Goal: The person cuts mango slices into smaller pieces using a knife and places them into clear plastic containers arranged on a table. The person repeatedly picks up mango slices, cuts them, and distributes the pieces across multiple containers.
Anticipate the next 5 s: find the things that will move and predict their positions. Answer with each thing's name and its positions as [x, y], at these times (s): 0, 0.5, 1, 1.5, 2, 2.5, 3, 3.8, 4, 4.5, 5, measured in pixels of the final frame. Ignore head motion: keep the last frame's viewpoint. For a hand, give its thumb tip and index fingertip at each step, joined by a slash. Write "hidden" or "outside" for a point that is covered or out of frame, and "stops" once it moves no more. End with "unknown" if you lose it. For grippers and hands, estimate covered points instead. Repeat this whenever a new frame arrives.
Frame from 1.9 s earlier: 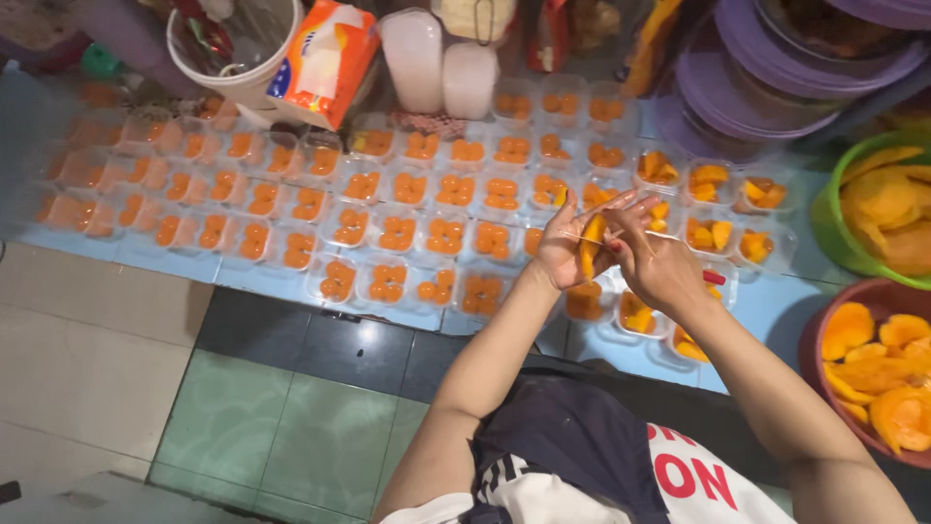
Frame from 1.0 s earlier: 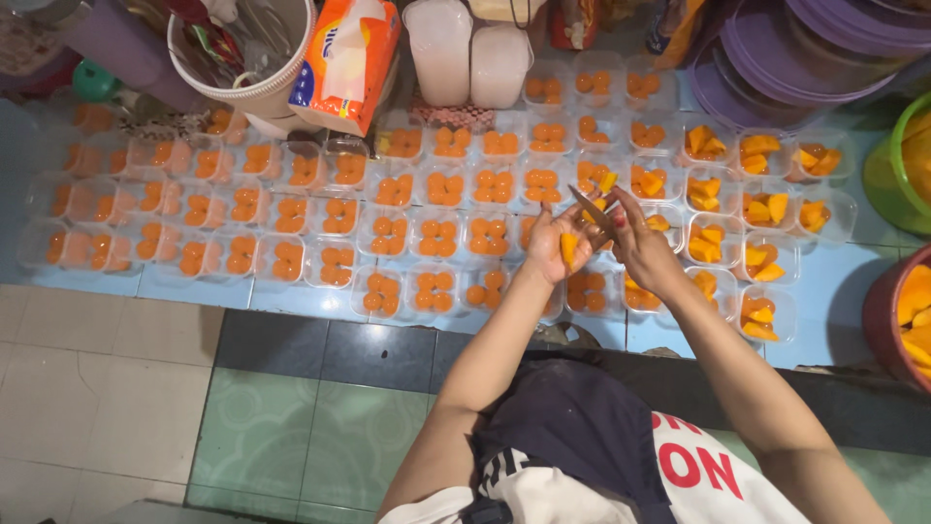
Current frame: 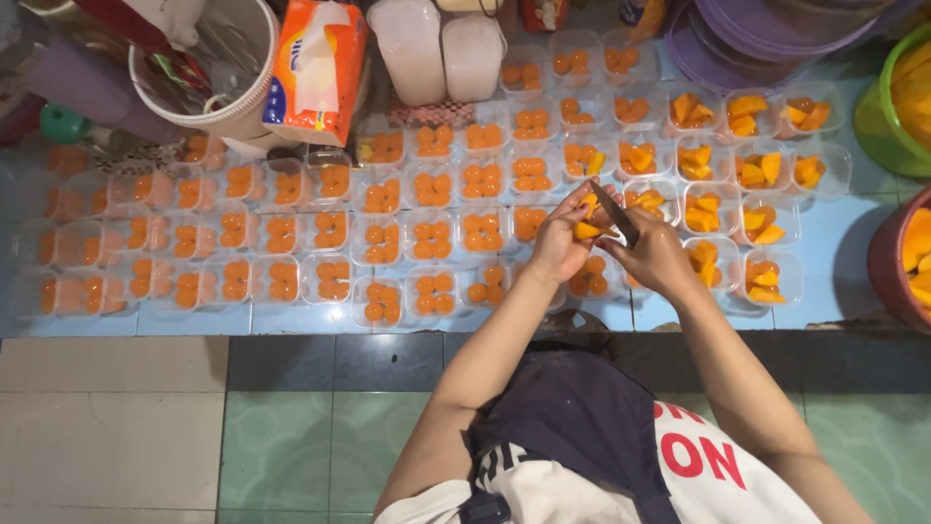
red-handled knife: [634, 240] [661, 264] [843, 282] outside outside outside [886, 270] [684, 192] [633, 187] [558, 185] [556, 185]
small mango slice: [585, 230] [558, 173] hidden hidden hidden hidden hidden hidden hidden hidden hidden
thin mango strip: hidden hidden hidden hidden outside [904, 248] [843, 220] [649, 184] [599, 180] [521, 186] [524, 181]
left hand: [583, 208]/[596, 185] [533, 158]/[559, 148] [593, 108]/[613, 97] [810, 209]/[826, 206] [923, 283]/outside [898, 280]/[928, 256] [840, 230]/[873, 199] [662, 184]/[654, 150] [612, 181]/[608, 153] [536, 179]/[533, 160] [492, 174]/[528, 140]
right hand: [599, 246]/[603, 218] [634, 262]/[631, 248] [820, 272]/[813, 260] outside outside outside [851, 256]/[851, 240] [685, 176]/[689, 138] [631, 171]/[625, 141] [542, 168]/[546, 156] [550, 172]/[543, 153]

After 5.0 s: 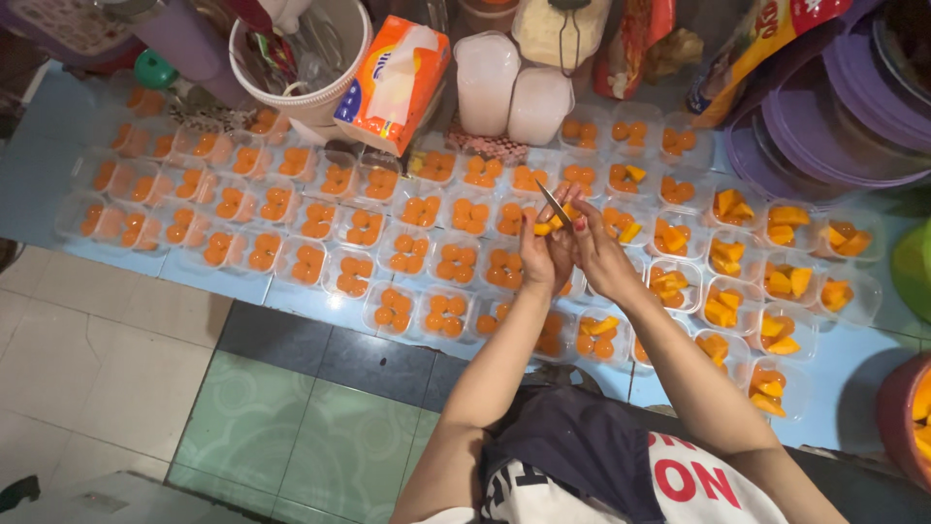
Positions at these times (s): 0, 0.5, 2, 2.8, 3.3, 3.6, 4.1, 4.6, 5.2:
red-handled knife: [580, 237] [591, 243] [838, 284] outside outside outside outside outside outside
thin mango strip: [550, 224] [575, 224] [806, 271] hidden hidden hidden hidden hidden hidden
left hand: [521, 211]/[564, 187] [527, 216]/[576, 200] [777, 215]/[832, 219] [864, 287]/[883, 292] [882, 333]/[895, 345] [880, 341]/[891, 349] [926, 370]/[928, 368] outside outside
right hand: [577, 223]/[575, 203] [581, 229]/[591, 204] [805, 274]/[816, 262] outside outside outside outside outside outside

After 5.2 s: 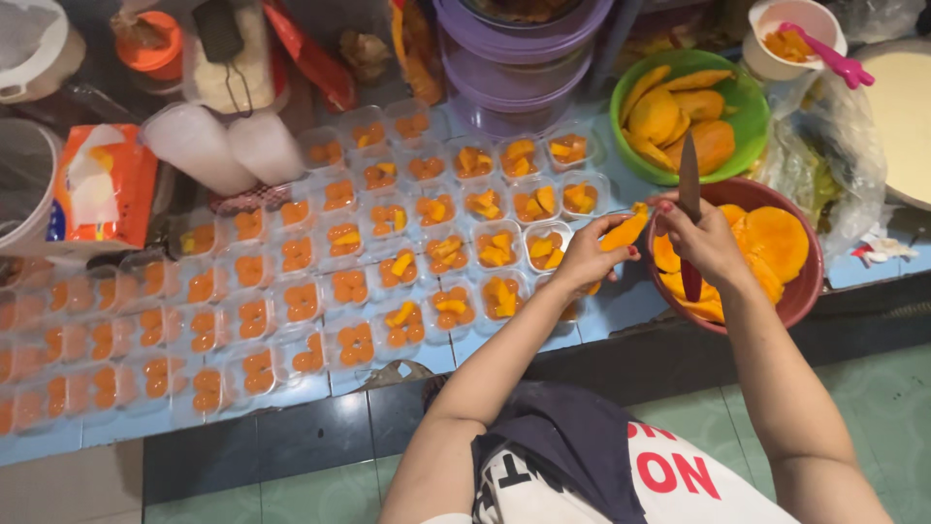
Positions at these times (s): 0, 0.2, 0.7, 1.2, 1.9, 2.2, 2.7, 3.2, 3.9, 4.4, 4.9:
red-handled knife: [689, 215] [639, 234] [508, 231] [403, 231] [442, 109] [444, 148] [430, 197] [453, 194] [411, 197] [392, 212] [361, 201]
long mango slice: [624, 230] [599, 225] [478, 228] [380, 230] [391, 194] [390, 198] [399, 208] [424, 200] [389, 205] [367, 215] [340, 219]
left hand: [633, 249]/[631, 217] [603, 243]/[600, 213] [486, 235]/[473, 216] [395, 237]/[392, 220] [383, 178]/[397, 167] [387, 181]/[401, 169] [405, 201]/[414, 182] [429, 189]/[434, 175] [329, 169]/[401, 167] [312, 207]/[366, 184] [276, 195]/[327, 172]
right hand: [665, 208]/[653, 204] [638, 211]/[616, 189] [492, 226]/[485, 204] [390, 225]/[385, 209] [428, 89]/[426, 82] [436, 144]/[434, 127] [410, 200]/[411, 178] [433, 189]/[436, 161] [398, 208]/[388, 173] [377, 221]/[360, 180] [356, 207]/[357, 193]

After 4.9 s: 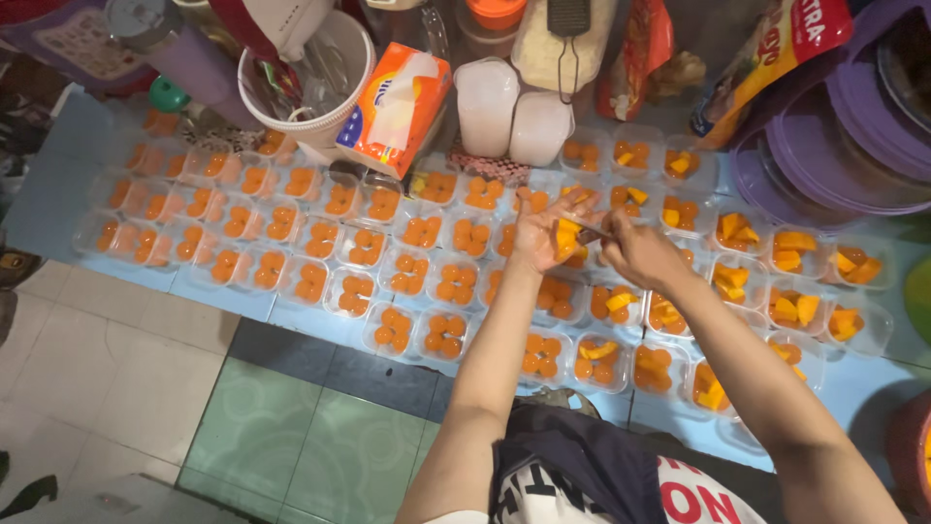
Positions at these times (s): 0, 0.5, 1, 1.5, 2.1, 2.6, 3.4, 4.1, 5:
red-handled knife: [614, 240] [625, 255] [617, 250] [621, 222] [615, 217] [638, 194] [733, 278] outside outside
long mango slice: [567, 240] [578, 236] [570, 230] [571, 251] [575, 244] [559, 242] [687, 246] hidden hidden
left hand: [515, 190]/[581, 190] [526, 187]/[603, 181] [519, 207]/[578, 183] [570, 215]/[590, 215] [580, 226]/[583, 227] [568, 225]/[571, 226] [672, 227]/[709, 234] outside outside
right hand: [607, 245]/[612, 230] [597, 255]/[611, 233] [594, 250]/[607, 228] [581, 242]/[583, 213] [590, 236]/[588, 218] [606, 193]/[607, 186] [704, 277]/[702, 268] outside outside

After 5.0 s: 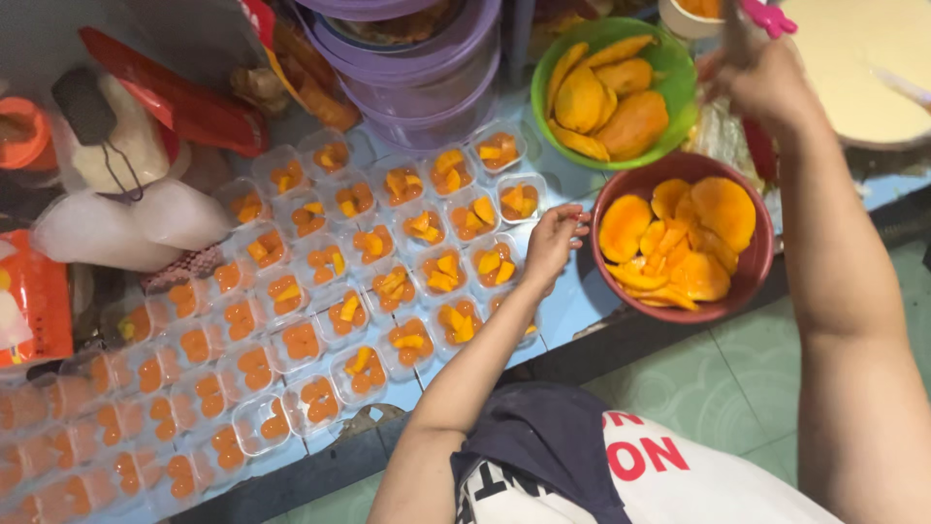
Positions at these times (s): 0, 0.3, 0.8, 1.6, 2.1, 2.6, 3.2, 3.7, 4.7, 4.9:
red-handled knife: [745, 80] [721, 204] [741, 251] [749, 257] [694, 273] [658, 279] [654, 263] [658, 261] [701, 260] [686, 222]
broad mango cheek: [624, 227] [624, 227] [639, 210] [633, 208] [636, 201] [634, 201] [639, 207] [643, 211] [624, 242] [621, 254]
left hand: [573, 217]/[579, 208] [625, 221]/[633, 202] [633, 197]/[627, 193] [633, 213]/[627, 185] [594, 166]/[640, 166] [595, 165]/[642, 163] [596, 168]/[643, 169] [598, 174]/[635, 173] [627, 224]/[633, 204] [643, 238]/[649, 218]
right hand: [723, 80]/[709, 73] [694, 216]/[692, 201] [716, 240]/[714, 236] [742, 245]/[757, 236] [687, 272]/[701, 250] [652, 283]/[661, 276] [644, 262]/[657, 243] [633, 253]/[635, 237] [677, 248]/[686, 243] [656, 219]/[659, 216]

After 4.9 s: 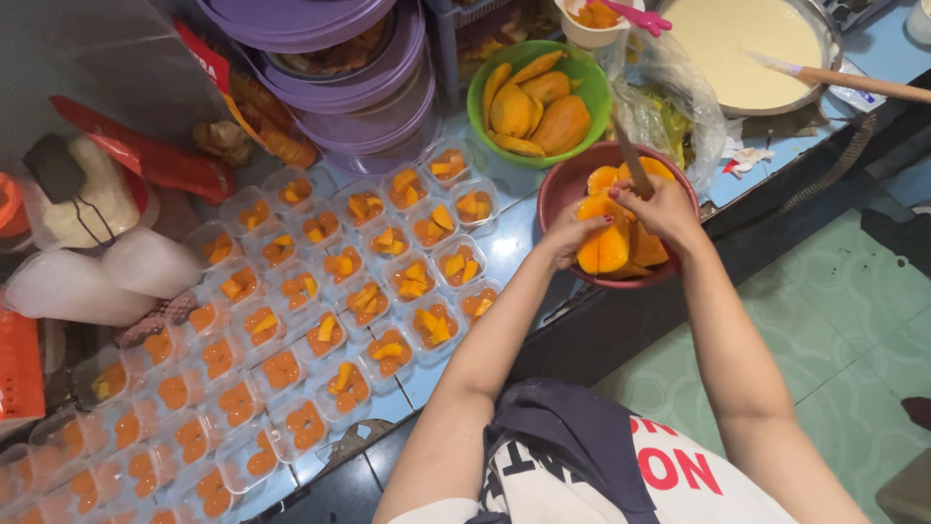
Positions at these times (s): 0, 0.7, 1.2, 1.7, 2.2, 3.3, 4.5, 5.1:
red-handled knife: [646, 195] [644, 217] [624, 209] [479, 245] [373, 282] [356, 241] [324, 306] [326, 276]
broad mango cheek: [594, 236] [578, 208] [564, 215] [429, 277] [338, 299] [277, 302] [296, 316] [290, 307]
half of a mango cheek: [614, 240] [600, 198] [583, 205] stops
left hand: [611, 217]/[614, 199] [581, 182]/[579, 168] [554, 201]/[579, 196] [407, 266]/[432, 248] [319, 291]/[337, 273] [256, 309]/[271, 274] [282, 322]/[288, 287] [267, 301]/[281, 274]
right hand: [619, 196]/[622, 194] [616, 210]/[624, 212] [620, 205]/[618, 194] [475, 249]/[475, 230] [362, 289]/[351, 263] [344, 247]/[354, 233] [313, 311]/[329, 303] [313, 282]/[323, 265]

